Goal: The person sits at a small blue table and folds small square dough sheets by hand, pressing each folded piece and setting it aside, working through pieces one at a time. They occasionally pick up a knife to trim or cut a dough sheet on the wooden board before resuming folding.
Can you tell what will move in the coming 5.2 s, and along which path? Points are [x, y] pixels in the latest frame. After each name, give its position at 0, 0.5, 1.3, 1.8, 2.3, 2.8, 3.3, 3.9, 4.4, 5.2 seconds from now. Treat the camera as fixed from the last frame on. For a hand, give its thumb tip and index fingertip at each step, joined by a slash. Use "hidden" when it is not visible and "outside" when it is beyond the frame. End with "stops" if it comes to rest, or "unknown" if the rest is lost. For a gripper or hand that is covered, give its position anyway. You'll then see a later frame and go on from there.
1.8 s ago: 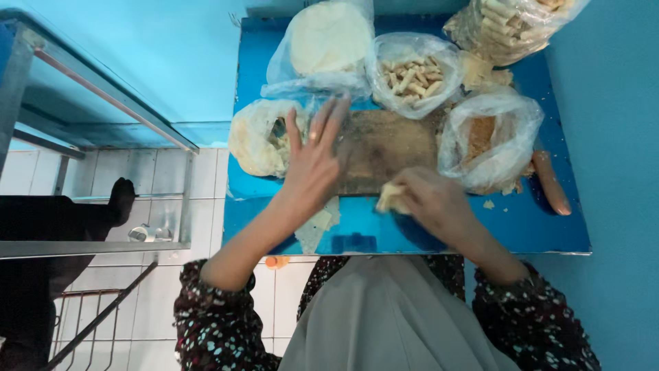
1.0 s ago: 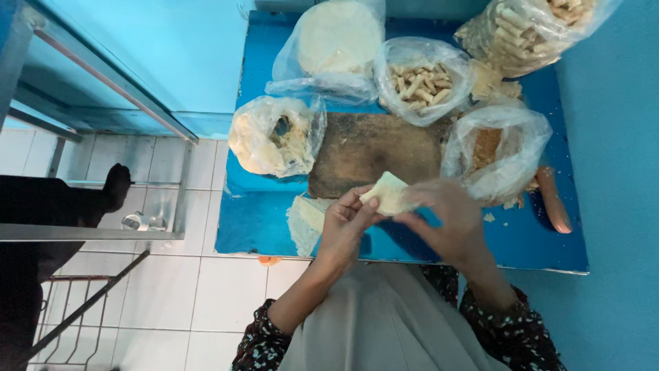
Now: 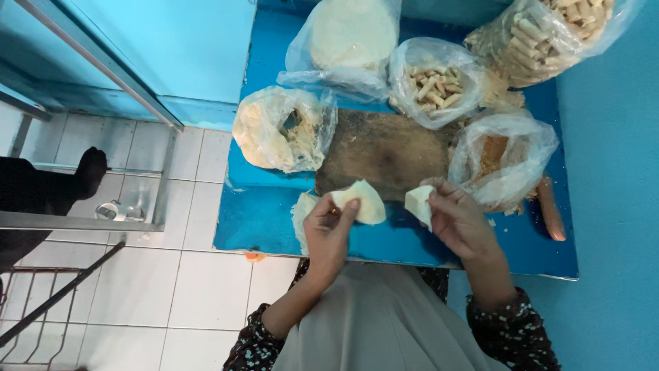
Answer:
stack of pale dough sheets: [360, 202] [337, 197] [348, 200] [370, 194] [386, 193] [379, 192] [356, 197] [343, 195] [370, 187] [376, 197]
thin pale dough sheet: [419, 204] [387, 148] [372, 152] [386, 144] [393, 137] stops
thin pale dough sheet: hidden hidden hidden hidden hidden [415, 181] [431, 162] [398, 141] [412, 158] [412, 158]
left hand: [355, 204]/[356, 194] [325, 199]/[323, 187] [334, 202]/[338, 193] [358, 202]/[357, 184] [380, 203]/[374, 181] [379, 199]/[377, 192] [354, 201]/[350, 189] [340, 199]/[336, 188] [362, 200]/[359, 190] [377, 208]/[372, 190]
right hand: [434, 194]/[427, 183] [393, 165]/[394, 157] [385, 166]/[385, 152] [406, 152]/[407, 137] [402, 185]/[397, 173] [411, 178]/[410, 158] [465, 136]/[431, 138] [396, 161]/[394, 143] [388, 199]/[395, 173] [388, 208]/[387, 172]

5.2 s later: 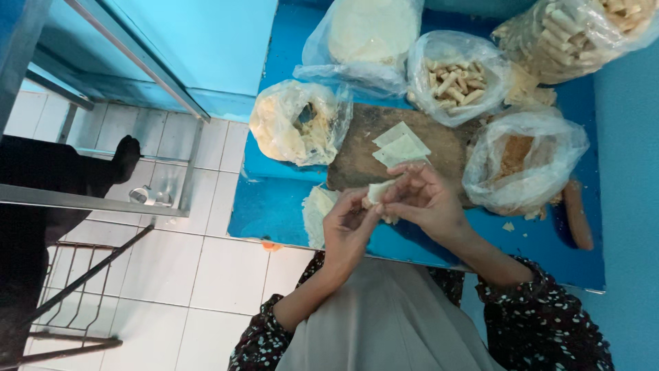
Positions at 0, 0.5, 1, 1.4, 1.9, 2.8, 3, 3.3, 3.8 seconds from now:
stack of pale dough sheets: [379, 196] [375, 193] [377, 196] [378, 196] [368, 193] [347, 201] [332, 203] [322, 198] [314, 187]
thin pale dough sheet: hidden hidden hidden [389, 187] [369, 188] [422, 199] [445, 151] [401, 156] [404, 155]
left hand: [377, 207]/[373, 188] [376, 205]/[372, 181] [379, 208]/[370, 179] [380, 206]/[369, 177] [366, 199]/[363, 175] [340, 215]/[338, 174] [324, 209]/[326, 181] [336, 208]/[328, 189] [396, 196]/[400, 171]
right hand: [389, 208]/[390, 171] [390, 214]/[397, 178] [399, 199]/[403, 185] [403, 194]/[410, 168] [393, 215]/[393, 181] [440, 180]/[434, 153] [455, 146]/[457, 119] [418, 179]/[409, 170] [432, 175]/[432, 147]

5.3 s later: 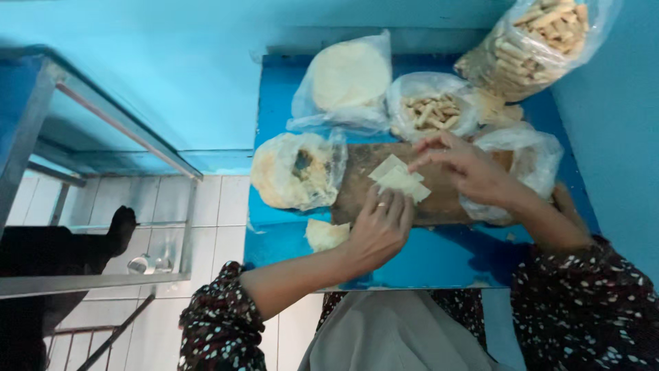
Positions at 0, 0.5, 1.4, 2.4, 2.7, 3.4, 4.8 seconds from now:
left hand: [400, 225]/[403, 196] [408, 217]/[408, 194] [407, 218]/[413, 196] [406, 220]/[413, 194] [407, 217]/[411, 196] [409, 215]/[412, 191] [409, 210]/[414, 190]
right hand: [446, 173]/[412, 171] [429, 177]/[413, 169] [425, 172]/[408, 153] [316, 169]/[305, 166] [425, 155]/[393, 152] [432, 168]/[419, 146] [447, 122]/[467, 56]

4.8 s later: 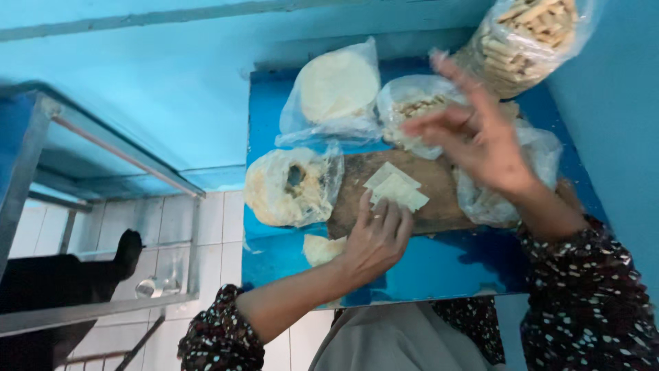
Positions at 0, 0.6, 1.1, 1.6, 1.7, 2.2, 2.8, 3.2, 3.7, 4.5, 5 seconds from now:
left hand: [400, 229]/[404, 207] [396, 219]/[404, 197] [373, 207]/[370, 191] [379, 212]/[371, 194] [382, 213]/[374, 198] [379, 215]/[378, 207] [395, 208]/[393, 201] [400, 205]/[406, 193] [398, 212]/[402, 201] [400, 201]/[397, 195] [399, 206]/[398, 200]
right hand: [429, 137]/[441, 69] [516, 177]/[518, 137] [509, 189]/[507, 145] [442, 192]/[453, 145] [414, 198]/[420, 159] [418, 220]/[404, 199] [438, 197]/[434, 155] [436, 197]/[433, 159] [425, 202]/[423, 175] [419, 195]/[412, 172] [419, 203]/[416, 174]

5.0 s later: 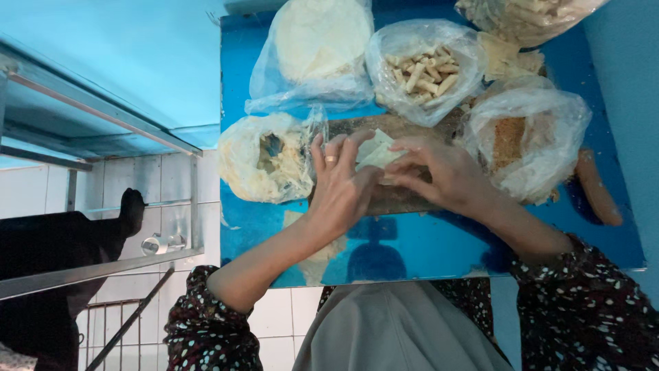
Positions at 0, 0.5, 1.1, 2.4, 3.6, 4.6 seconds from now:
thin pale dough sheet: [381, 159] [380, 158] [379, 157] [382, 149] [404, 149] hidden
left hand: [376, 183]/[375, 176] [379, 173]/[375, 167] [377, 176]/[376, 168] [359, 164]/[373, 150] [385, 169]/[376, 168] [393, 189]/[390, 175]
right hand: [398, 180]/[396, 147] [393, 167]/[393, 140] [394, 164]/[397, 142] [389, 129]/[390, 110] [417, 153]/[424, 103] [418, 112]/[423, 81]

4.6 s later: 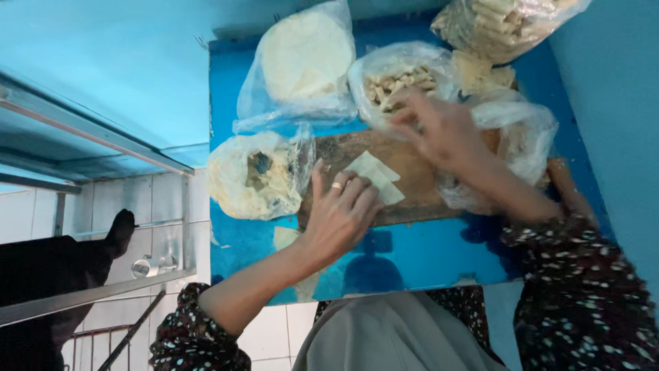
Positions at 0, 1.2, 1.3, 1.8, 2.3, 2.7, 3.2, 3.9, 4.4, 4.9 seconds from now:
thin pale dough sheet: [385, 188] [385, 188] [385, 188] [370, 185] [375, 190] [379, 190] [381, 191] [373, 186] stops
left hand: [378, 205]/[374, 191] [348, 197]/[333, 186] [347, 200]/[334, 187] [347, 201]/[340, 191] [349, 199]/[345, 193] [360, 199]/[357, 197] [364, 195]/[366, 188] [351, 211]/[353, 202] [364, 198]/[361, 191] [364, 198]/[359, 193]
right hand: [398, 131]/[400, 102] [489, 151]/[507, 131] [467, 161]/[483, 139] [382, 216]/[368, 195] [407, 195]/[412, 170] [400, 198]/[403, 170] [404, 204]/[404, 175] [391, 200]/[390, 176] [381, 193]/[383, 170] [384, 193]/[384, 173]

